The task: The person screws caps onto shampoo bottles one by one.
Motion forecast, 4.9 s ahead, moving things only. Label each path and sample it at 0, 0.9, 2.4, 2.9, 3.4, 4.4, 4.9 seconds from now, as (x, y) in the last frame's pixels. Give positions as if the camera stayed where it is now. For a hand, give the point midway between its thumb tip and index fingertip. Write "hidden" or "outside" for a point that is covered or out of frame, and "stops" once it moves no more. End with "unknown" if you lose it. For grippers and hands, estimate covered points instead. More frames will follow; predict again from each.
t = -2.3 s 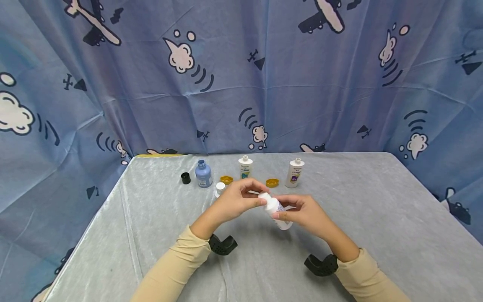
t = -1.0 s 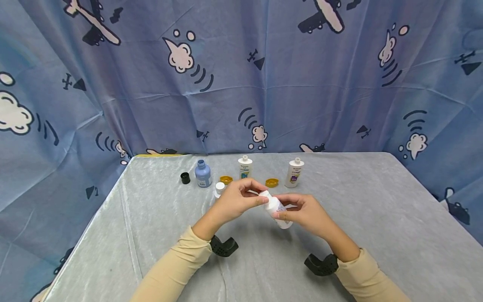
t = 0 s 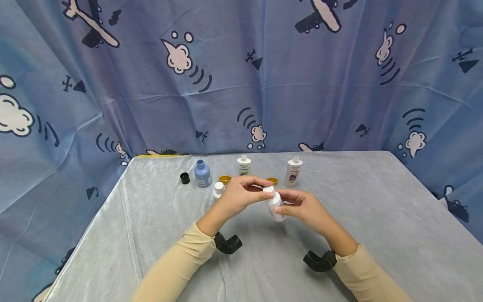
left hand: (280, 190) (290, 186) (290, 191) (281, 176) (281, 172) (283, 177) (282, 179)
right hand: (281, 201) (285, 195) (284, 199) (294, 191) (311, 173) (303, 166) (301, 167)

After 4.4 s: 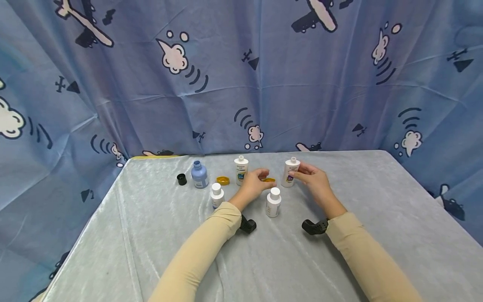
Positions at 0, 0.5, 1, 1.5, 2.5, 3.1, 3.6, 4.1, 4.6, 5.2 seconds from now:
white shampoo bottle with purple label: (291, 172) (290, 171) (289, 172) (291, 172) (291, 176) (286, 193) (287, 202) (283, 208) (281, 209) (280, 212)
yellow oval cap: (269, 182) (269, 181) (269, 182) (270, 181) (262, 175) (258, 181) (258, 188) (256, 190) (257, 194) (259, 199)
left hand: (281, 177) (279, 179) (279, 181) (281, 181) (272, 175) (268, 180) (266, 188) (266, 190) (266, 192) (268, 196)
right hand: (300, 166) (299, 168) (297, 168) (299, 168) (297, 174) (292, 193) (289, 201) (284, 205) (282, 207) (278, 209)

